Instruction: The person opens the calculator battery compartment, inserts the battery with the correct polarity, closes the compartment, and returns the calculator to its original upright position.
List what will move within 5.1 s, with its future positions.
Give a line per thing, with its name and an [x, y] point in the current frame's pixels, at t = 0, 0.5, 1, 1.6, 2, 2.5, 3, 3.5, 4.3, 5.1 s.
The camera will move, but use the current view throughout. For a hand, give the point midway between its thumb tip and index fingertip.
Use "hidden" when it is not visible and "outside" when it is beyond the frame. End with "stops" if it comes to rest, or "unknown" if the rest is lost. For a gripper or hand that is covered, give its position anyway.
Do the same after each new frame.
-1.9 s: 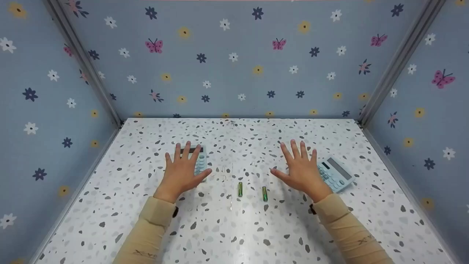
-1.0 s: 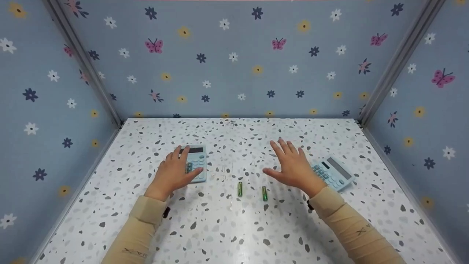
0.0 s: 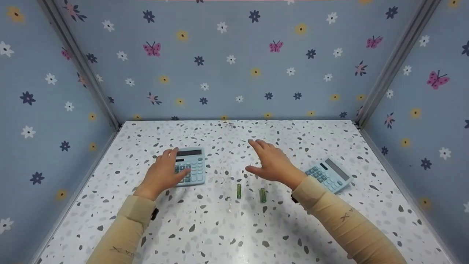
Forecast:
left hand: [178, 155] [174, 156] [171, 154] [170, 153] [169, 151] [169, 152] [169, 157] [169, 159] [172, 165] [177, 161]
right hand: [242, 151] [232, 149] [222, 146] [212, 145] [209, 147] [205, 153] [199, 160] [198, 164] [199, 170] [202, 166]

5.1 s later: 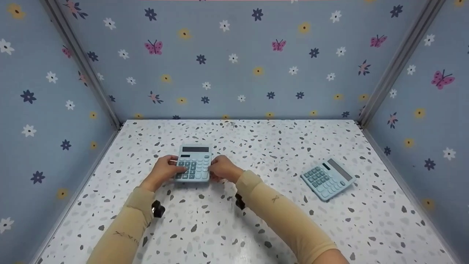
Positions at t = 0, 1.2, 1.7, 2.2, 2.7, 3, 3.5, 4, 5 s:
light blue calculator: [193, 163] [212, 153] [219, 151] [226, 150] [233, 152] [239, 157] [247, 170] [254, 185] [256, 211]
left hand: [179, 160] [195, 150] [202, 152] [208, 152] [214, 154] [218, 158] [226, 168] [232, 180] [233, 203]
right hand: [204, 165] [222, 152] [230, 151] [237, 150] [248, 144] [253, 141] [259, 148] [263, 164] [265, 190]

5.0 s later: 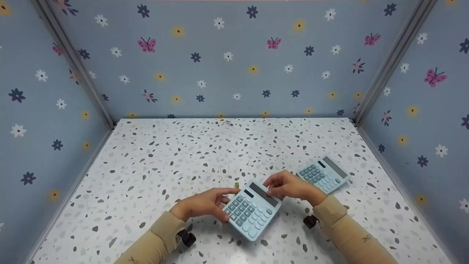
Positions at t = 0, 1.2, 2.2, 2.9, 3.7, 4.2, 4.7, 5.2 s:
light blue calculator: [252, 210] [255, 212] [253, 204] [249, 185] [249, 177] [247, 179] [245, 176] [240, 171]
light blue battery cover: hidden hidden hidden [261, 190] [261, 183] [257, 182] [255, 175] [251, 168]
left hand: [229, 202] [231, 209] [225, 201] [225, 184] [225, 173] [226, 167] [224, 160] [220, 157]
right hand: [261, 188] [265, 195] [266, 193] [265, 186] [263, 173] [261, 172] [258, 165] [255, 156]

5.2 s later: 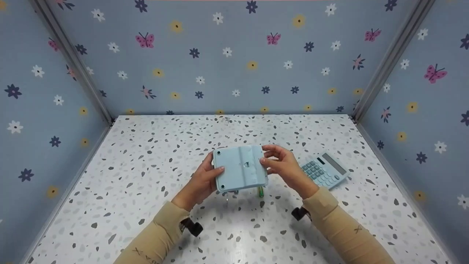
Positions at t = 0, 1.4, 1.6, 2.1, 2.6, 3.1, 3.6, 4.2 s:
right hand: [255, 152] [238, 153] [238, 153] [239, 152] [240, 151] [239, 153] [240, 156] [242, 152]

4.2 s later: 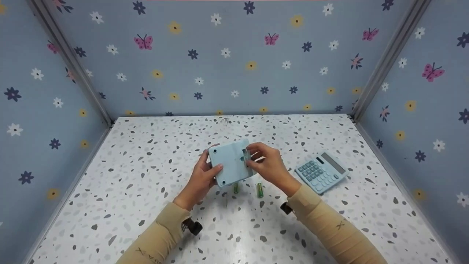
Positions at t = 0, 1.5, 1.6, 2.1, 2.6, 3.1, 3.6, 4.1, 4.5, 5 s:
light blue battery cover: [248, 156] [267, 150] [267, 150] [271, 152] [273, 153] [273, 156] [274, 161] [272, 166] stops
left hand: [215, 151] [208, 149] stops
right hand: [241, 152] [260, 144] [261, 145] [265, 147] [268, 149] [267, 153] [268, 157] [267, 162] [269, 165] [269, 165]

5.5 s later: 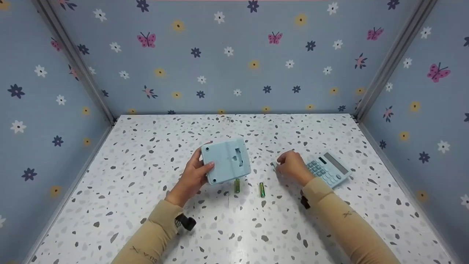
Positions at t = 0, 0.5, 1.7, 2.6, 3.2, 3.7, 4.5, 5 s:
green battery: [262, 190] [262, 190] [262, 190] [258, 189] [257, 182] [258, 170] [261, 162] [264, 159]
right hand: [272, 162] [269, 162] [261, 186] [254, 188] [254, 181] [255, 171] [256, 162] [258, 159]

